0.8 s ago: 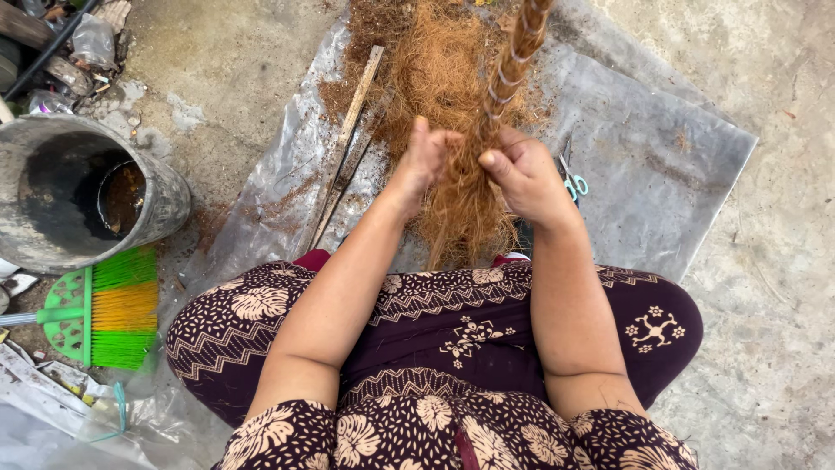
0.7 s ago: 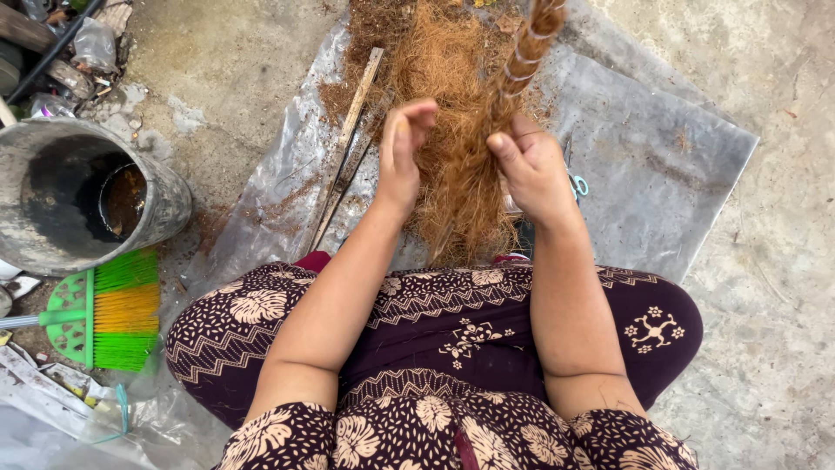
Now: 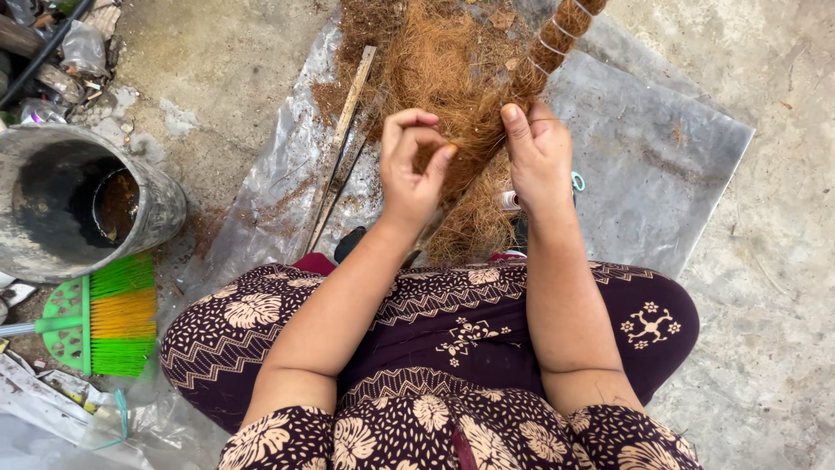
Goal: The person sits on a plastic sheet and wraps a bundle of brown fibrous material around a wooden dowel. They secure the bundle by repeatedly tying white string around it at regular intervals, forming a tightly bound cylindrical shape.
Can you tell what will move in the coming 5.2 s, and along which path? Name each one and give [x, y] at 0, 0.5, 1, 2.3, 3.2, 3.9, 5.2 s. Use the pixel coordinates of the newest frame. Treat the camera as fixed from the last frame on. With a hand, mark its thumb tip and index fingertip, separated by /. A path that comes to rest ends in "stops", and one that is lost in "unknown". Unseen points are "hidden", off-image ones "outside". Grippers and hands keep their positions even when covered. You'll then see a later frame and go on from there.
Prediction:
dowel wrapped in brown coconut fiber: [514, 102] [508, 102] [510, 104] [476, 99] [492, 113] [512, 102] [514, 107]
white string: [539, 68] [526, 76] [522, 84] [476, 97] [498, 99] [521, 87] [515, 102]
left hand: [458, 152]/[446, 149] [454, 144]/[449, 142] [483, 166]/[457, 129] [458, 186]/[461, 144] [457, 189]/[466, 129] [497, 180]/[479, 185] [490, 173]/[461, 97]
right hand: [510, 108]/[514, 135] [496, 113]/[503, 134] [492, 118]/[494, 136] [467, 157]/[478, 157] [472, 144]/[479, 138] [485, 121]/[499, 140] [473, 153]/[521, 172]

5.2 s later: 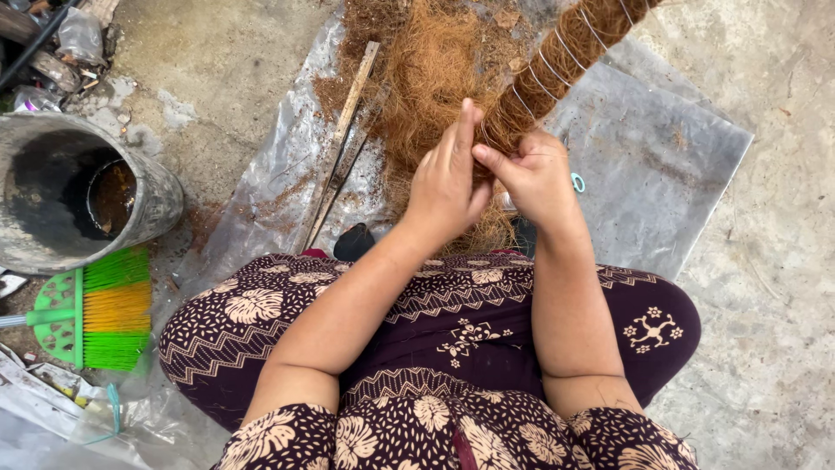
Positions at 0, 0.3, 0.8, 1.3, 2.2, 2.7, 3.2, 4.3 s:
dowel wrapped in brown coconut fiber: [521, 107] [508, 110] [479, 95] [478, 93] [500, 127] [496, 118] [506, 98] [500, 123]
white string: [522, 102] [512, 103] [467, 128] [479, 128] [505, 120] [502, 110] [525, 67] [503, 123]
left hand: [495, 173]/[468, 95] [494, 184]/[492, 147] [479, 151]/[463, 133] [479, 153]/[452, 126] [452, 193]/[475, 217] [447, 153]/[496, 191] [478, 157]/[473, 124] [454, 176]/[478, 195]
right hand: [477, 152]/[525, 172] [476, 158]/[491, 159] [489, 160]/[511, 161] [509, 143]/[534, 174] [490, 177]/[474, 146] [474, 166]/[470, 162] [488, 121]/[507, 146] [480, 183]/[480, 163]

